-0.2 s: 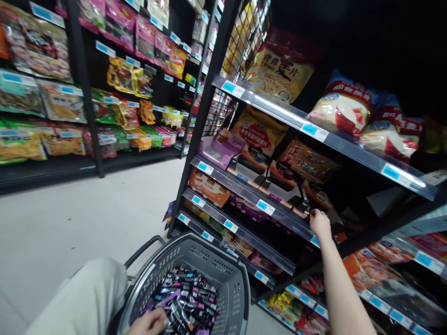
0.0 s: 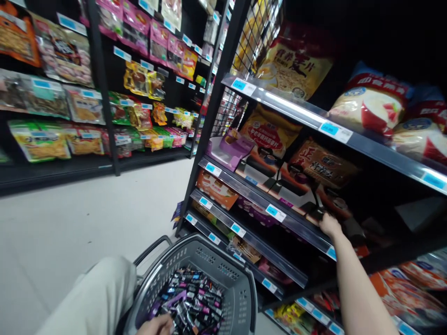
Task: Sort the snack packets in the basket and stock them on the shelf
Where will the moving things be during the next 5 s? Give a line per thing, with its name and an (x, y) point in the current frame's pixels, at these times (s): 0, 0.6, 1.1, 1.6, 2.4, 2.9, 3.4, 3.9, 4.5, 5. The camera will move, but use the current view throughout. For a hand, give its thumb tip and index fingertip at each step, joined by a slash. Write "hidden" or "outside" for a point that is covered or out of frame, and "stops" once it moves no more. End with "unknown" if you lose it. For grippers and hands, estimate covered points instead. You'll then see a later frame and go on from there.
bunch of black snack sticks: (318, 215) (350, 217) (238, 298) (192, 328) outside (188, 334) (193, 334) (185, 334) (182, 327) (182, 324)
right hand: (321, 220)/(322, 214) (344, 218)/(354, 213) (252, 301)/(260, 297) outside/(225, 307) outside/(223, 322) outside/(217, 326) (223, 327)/(223, 327) (219, 331)/(216, 333) (211, 326)/(214, 314) (199, 329)/(208, 317)

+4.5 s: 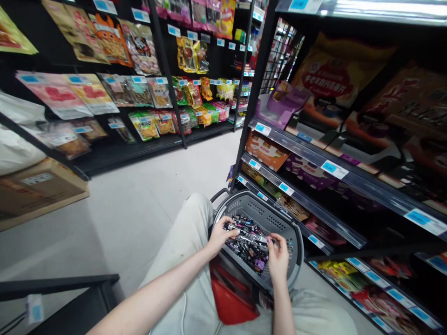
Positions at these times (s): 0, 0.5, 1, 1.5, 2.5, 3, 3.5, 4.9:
bunch of black snack sticks: (250, 235) (249, 234) (256, 260) (249, 269) (242, 263) (253, 257) (256, 239) hidden
left hand: (240, 232)/(234, 225) (241, 235)/(237, 226) (238, 271)/(243, 268) (231, 290)/(243, 288) (247, 265)/(252, 268) (245, 266)/(252, 264) (238, 228)/(237, 230) unknown
right hand: (271, 240)/(272, 235) (261, 240)/(266, 237) (276, 244)/(271, 249) (265, 243)/(261, 252) (262, 241)/(258, 240) (273, 242)/(271, 243) (277, 247)/(275, 242) (419, 184)/(424, 175)

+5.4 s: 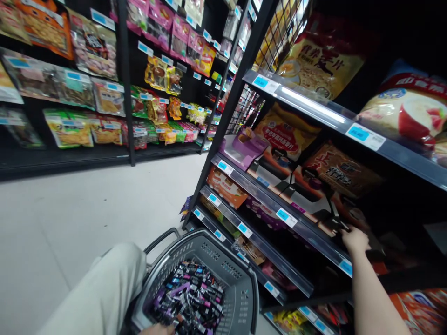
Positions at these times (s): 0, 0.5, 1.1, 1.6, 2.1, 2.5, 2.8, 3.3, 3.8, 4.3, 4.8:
bunch of black snack sticks: (340, 226) (294, 272) (203, 321) outside outside outside outside (196, 331) outside outside (173, 333)
right hand: (342, 230)/(347, 226) (295, 270)/(298, 262) (219, 326)/(227, 306) outside/(231, 319) outside/(223, 329) outside outside outside/(220, 319) outside/(202, 332) (202, 333)/(198, 328) outside

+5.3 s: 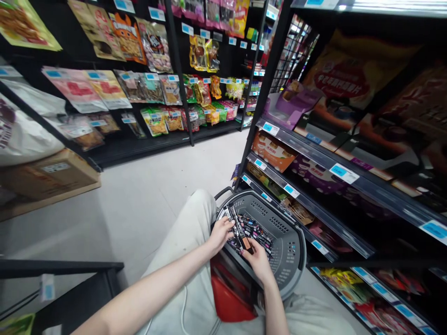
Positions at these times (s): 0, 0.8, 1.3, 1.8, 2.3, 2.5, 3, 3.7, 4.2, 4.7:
bunch of black snack sticks: (239, 231) (257, 236) (248, 251) (247, 258) (258, 240) (254, 234) (258, 242) hidden hidden hidden
bunch of black snack sticks: hidden hidden hidden hidden hidden hidden hidden hidden (423, 184) outside
left hand: (236, 222)/(237, 220) (240, 239)/(243, 227) (250, 255)/(248, 257) (248, 271)/(254, 262) (245, 244)/(248, 232) (240, 227)/(238, 221) (237, 227)/(238, 226) (240, 251)/(244, 252) unknown
right hand: (242, 250)/(243, 240) (278, 242)/(279, 240) (258, 246)/(267, 235) (267, 240)/(266, 241) (283, 242)/(283, 244) (278, 247)/(279, 246) (282, 253)/(282, 255) (299, 260)/(293, 258) (438, 195)/outside (427, 199)/(433, 197)

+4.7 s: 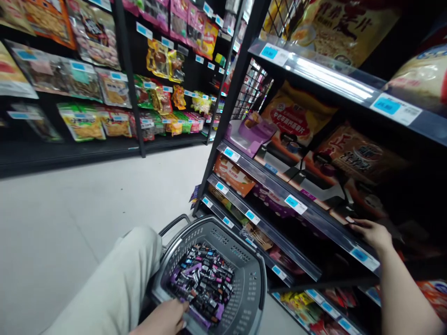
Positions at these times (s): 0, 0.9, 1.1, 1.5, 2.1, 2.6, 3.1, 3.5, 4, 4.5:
bunch of black snack sticks: (363, 226) (285, 256) (262, 265) (208, 286) (207, 296) (205, 305) (202, 308) (201, 299) (201, 300) (205, 292)
left hand: (182, 323)/(190, 316) (189, 316)/(194, 310) (198, 297)/(204, 279) (192, 307)/(197, 280) (189, 298)/(192, 276) (188, 306)/(190, 292) (188, 299)/(185, 296) (185, 287)/(184, 285) (186, 291)/(185, 289) (185, 285)/(189, 275)

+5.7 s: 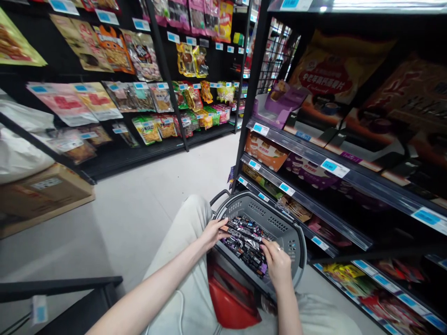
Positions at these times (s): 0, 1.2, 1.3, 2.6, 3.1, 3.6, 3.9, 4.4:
bunch of black snack sticks: (246, 234) (245, 234) (248, 237) (254, 238) (240, 263) (239, 264) (242, 266) (246, 266)
left hand: (229, 220)/(230, 223) (234, 224)/(235, 225) (236, 229)/(235, 227) (235, 228)/(241, 230) (247, 263)/(253, 261) (247, 268)/(252, 266) (244, 276)/(250, 273) (239, 286)/(251, 274)
right hand: (264, 247)/(259, 240) (262, 242)/(262, 244) (262, 243)/(266, 240) (276, 241)/(273, 238) (263, 242)/(261, 247) (257, 239)/(255, 242) (263, 239)/(259, 244) (263, 240)/(262, 243)

